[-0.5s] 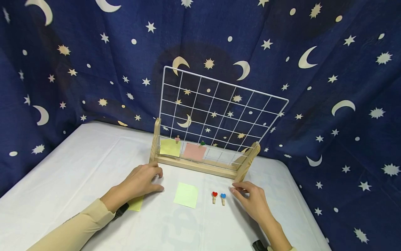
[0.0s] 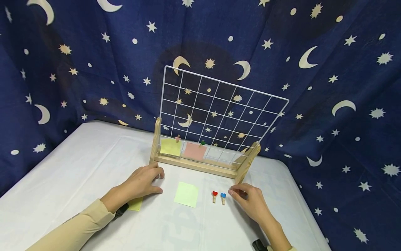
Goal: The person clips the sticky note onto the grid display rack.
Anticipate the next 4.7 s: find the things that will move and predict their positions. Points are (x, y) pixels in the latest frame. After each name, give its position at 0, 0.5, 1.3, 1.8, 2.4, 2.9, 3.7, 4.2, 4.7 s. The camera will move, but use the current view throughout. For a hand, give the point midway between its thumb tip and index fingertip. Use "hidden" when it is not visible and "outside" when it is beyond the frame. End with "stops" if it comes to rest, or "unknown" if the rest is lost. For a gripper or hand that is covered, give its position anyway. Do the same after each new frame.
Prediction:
yellow sticky note: (133, 202) (130, 200) (128, 200) (127, 202) (128, 203) (129, 199) (129, 195) (135, 195) (138, 198)
blue heart clothespin: (223, 198) (223, 198) (223, 198) (223, 198) (223, 197) (223, 197) (226, 196) (228, 191) (229, 189)
left hand: (168, 186) (157, 192) (141, 192) (140, 193) (142, 193) (141, 190) (145, 183) (147, 181) (149, 184)
right hand: (237, 192) (235, 193) (232, 194) (232, 195) (229, 196) (228, 199) (231, 196) (233, 191) (237, 189)

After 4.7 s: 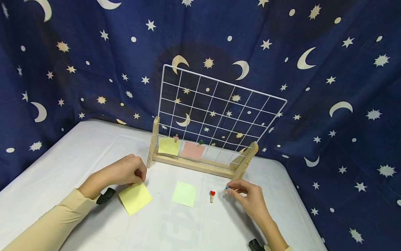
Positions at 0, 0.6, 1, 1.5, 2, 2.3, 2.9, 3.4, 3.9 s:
yellow sticky note: (135, 197) (142, 197) (145, 196) (157, 187) (171, 176) (179, 173) (194, 170) (209, 167) (214, 161)
blue heart clothespin: (227, 189) (231, 182) (231, 182) (231, 178) (229, 173) (231, 167) (226, 161) (230, 158) (230, 154)
left hand: (147, 184) (152, 183) (154, 182) (164, 174) (175, 166) (182, 164) (197, 161) (211, 158) (216, 154)
right hand: (235, 189) (241, 182) (241, 182) (240, 177) (239, 171) (240, 168) (236, 160) (240, 158) (240, 153)

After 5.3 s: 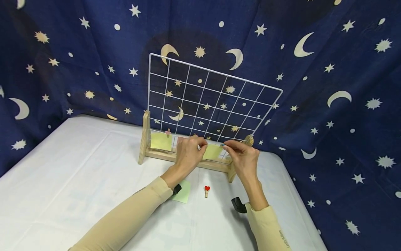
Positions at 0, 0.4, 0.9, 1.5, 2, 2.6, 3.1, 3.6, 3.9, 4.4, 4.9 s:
left hand: (213, 146) (213, 145) (213, 145) (212, 145) (212, 145) (212, 144) (212, 144) (211, 144) (209, 143) (209, 146) (200, 155)
right hand: (232, 145) (231, 144) (231, 144) (230, 143) (230, 143) (230, 143) (229, 142) (231, 142) (235, 141) (233, 151) (230, 165)

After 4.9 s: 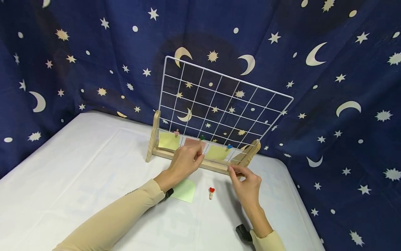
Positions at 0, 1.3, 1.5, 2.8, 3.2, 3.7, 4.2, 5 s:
left hand: (207, 157) (188, 173) (187, 176) (184, 185) (182, 180) stops
right hand: (237, 168) (232, 178) (229, 180) (218, 190) (218, 191) (218, 192) (218, 193) (218, 189)

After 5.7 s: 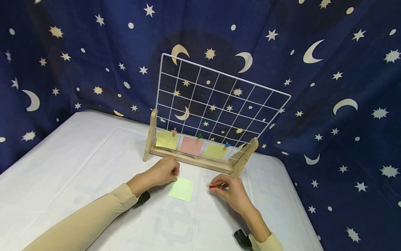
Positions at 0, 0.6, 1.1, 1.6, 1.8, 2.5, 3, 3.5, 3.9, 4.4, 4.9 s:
light green sticky note: (180, 189) (180, 189) (182, 186) (189, 173) (189, 172) (194, 160) (202, 151) (212, 143) (216, 136) (218, 133) (218, 130)
red heart clothespin: (212, 186) (212, 184) (216, 179) (222, 171) (223, 165) (234, 144) (236, 137) (238, 131) (237, 129) (237, 126) (237, 125)
left hand: (182, 179) (182, 178) (184, 173) (189, 164) (189, 163) (195, 154) (204, 145) (212, 134) (216, 128) (218, 123) (218, 122)
right hand: (218, 188) (218, 184) (222, 180) (229, 172) (230, 166) (243, 146) (246, 137) (248, 130) (249, 128) (248, 125) (249, 124)

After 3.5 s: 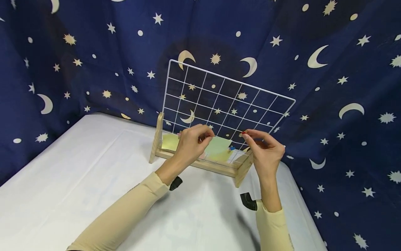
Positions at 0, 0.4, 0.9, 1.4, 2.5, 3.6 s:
light green sticky note: (217, 146) (221, 139) (223, 136) stops
left hand: (217, 137) (221, 131) (223, 126) stops

